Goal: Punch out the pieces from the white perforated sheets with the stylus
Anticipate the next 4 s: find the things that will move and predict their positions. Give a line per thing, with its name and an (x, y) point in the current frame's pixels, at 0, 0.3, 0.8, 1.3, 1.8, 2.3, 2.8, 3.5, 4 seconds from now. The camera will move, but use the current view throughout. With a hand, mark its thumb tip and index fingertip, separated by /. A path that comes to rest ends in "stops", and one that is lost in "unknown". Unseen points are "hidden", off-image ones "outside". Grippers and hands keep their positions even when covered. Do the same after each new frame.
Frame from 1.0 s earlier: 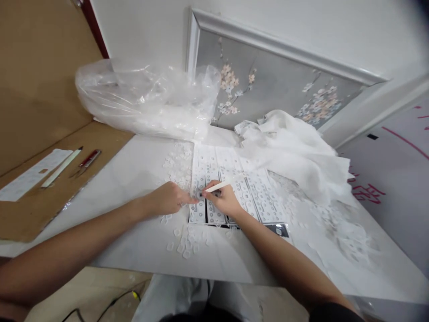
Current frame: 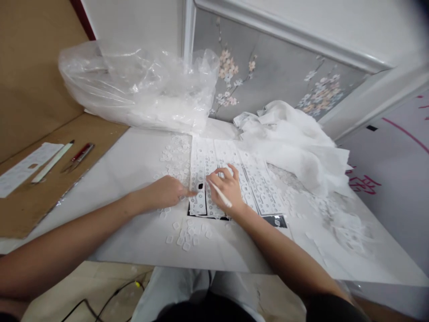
white stylus: (220, 193) (258, 172) (237, 184) (228, 210) (254, 188) (254, 195) (249, 200) (254, 186) (251, 200)
right hand: (215, 181)/(207, 181) (235, 171)/(233, 172) (221, 187)/(220, 188) (225, 193)/(215, 192) (241, 188)/(239, 188) (239, 192)/(236, 191) (246, 192)/(238, 190) (241, 188)/(237, 190) (249, 189)/(240, 187)

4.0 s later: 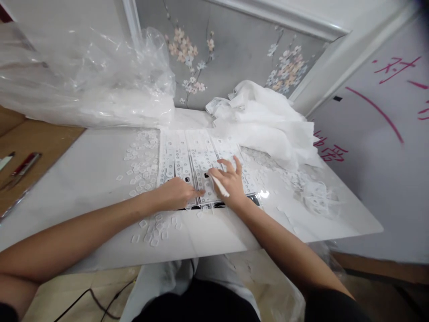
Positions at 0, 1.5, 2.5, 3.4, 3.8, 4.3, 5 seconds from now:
white stylus: (220, 185) (229, 183) (257, 165) (275, 160) (266, 165) (266, 170) (297, 166)
left hand: (184, 194)/(203, 193) (196, 194)/(214, 191) (190, 194)/(212, 191) (188, 194)/(212, 195) (188, 195)/(214, 195) (190, 198)/(212, 202) (186, 194)/(210, 199)
right hand: (217, 175)/(209, 174) (223, 179)/(217, 178) (239, 170)/(236, 173) (260, 160)/(255, 163) (253, 168)/(248, 170) (251, 171)/(246, 170) (277, 158)/(276, 157)

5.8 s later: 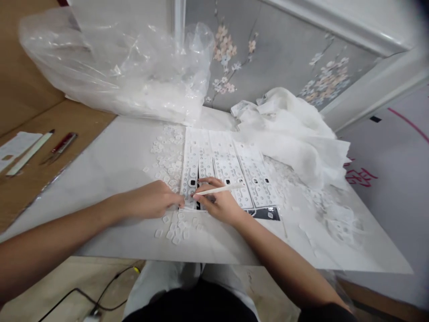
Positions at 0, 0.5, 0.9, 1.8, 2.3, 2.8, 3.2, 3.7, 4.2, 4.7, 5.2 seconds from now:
white stylus: (219, 190) (224, 190) (222, 193) (219, 197) (220, 200) (222, 250) (220, 234) (234, 201) (235, 203) (236, 244) (248, 209)
left hand: (163, 201)/(180, 209) (164, 208)/(176, 216) (166, 204)/(188, 208) (171, 213)/(191, 218) (171, 213)/(189, 219) (174, 212)/(185, 217) (169, 211)/(186, 215) (174, 211)/(203, 213) stops
right hand: (196, 196)/(193, 197) (198, 195)/(196, 195) (197, 203)/(195, 204) (196, 210)/(195, 211) (197, 211)/(195, 213) (197, 218)/(192, 222) (198, 211)/(191, 209) (215, 208)/(213, 207) (217, 210)/(213, 210) (217, 215)/(210, 213) (225, 203)/(220, 203)

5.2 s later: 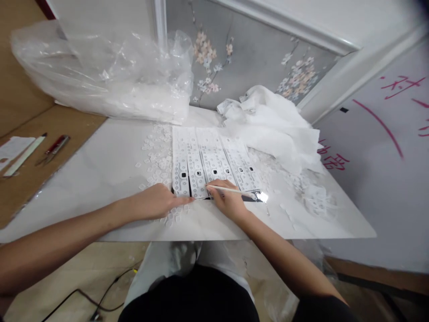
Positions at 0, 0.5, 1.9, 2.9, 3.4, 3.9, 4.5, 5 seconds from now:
white stylus: (231, 191) (243, 187) (242, 190) (258, 187) (261, 187) (259, 192) (248, 213) (276, 182)
left hand: (166, 200)/(192, 198) (193, 194)/(213, 196) (195, 194)/(213, 198) (197, 210)/(206, 207) (200, 199)/(222, 193) unknown
right hand: (211, 187)/(207, 188) (226, 192)/(222, 191) (227, 187)/(221, 187) (239, 190)/(235, 189) (240, 190)/(236, 189) (240, 191)/(235, 191) (238, 195)/(233, 194) (255, 184)/(250, 183)

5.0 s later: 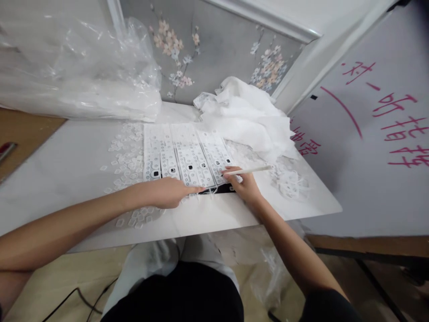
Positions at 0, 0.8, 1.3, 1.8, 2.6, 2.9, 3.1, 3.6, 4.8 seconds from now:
white stylus: (246, 171) (247, 173) (243, 197) (260, 170) (259, 171) (258, 174) (256, 180) (251, 178) (255, 179)
left hand: (176, 194)/(203, 187) (200, 185)/(217, 180) (199, 185)/(218, 181) (196, 184)/(219, 182) (194, 183)/(218, 181) (197, 186)/(215, 180) stops
right hand: (226, 175)/(222, 175) (229, 178)/(224, 178) (229, 183)/(222, 182) (243, 171)/(238, 172) (242, 175)/(238, 174) (241, 176)/(237, 175) (241, 178)/(236, 177) (241, 175)/(237, 176) (232, 178)/(228, 179)

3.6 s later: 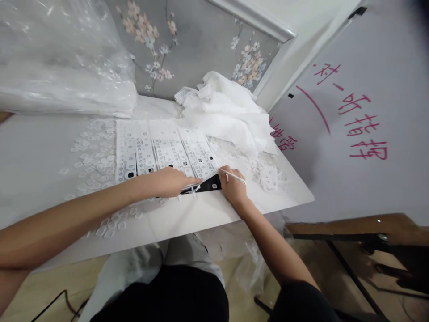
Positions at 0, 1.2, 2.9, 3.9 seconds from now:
white stylus: (233, 175) (235, 176) (151, 139) (146, 147)
left hand: (175, 185)/(201, 180) (179, 184)/(200, 180) (108, 172)/(133, 165) (103, 170)/(130, 165)
right hand: (223, 172)/(220, 173) (213, 176)/(209, 177) (132, 146)/(138, 157) (129, 154)/(128, 156)

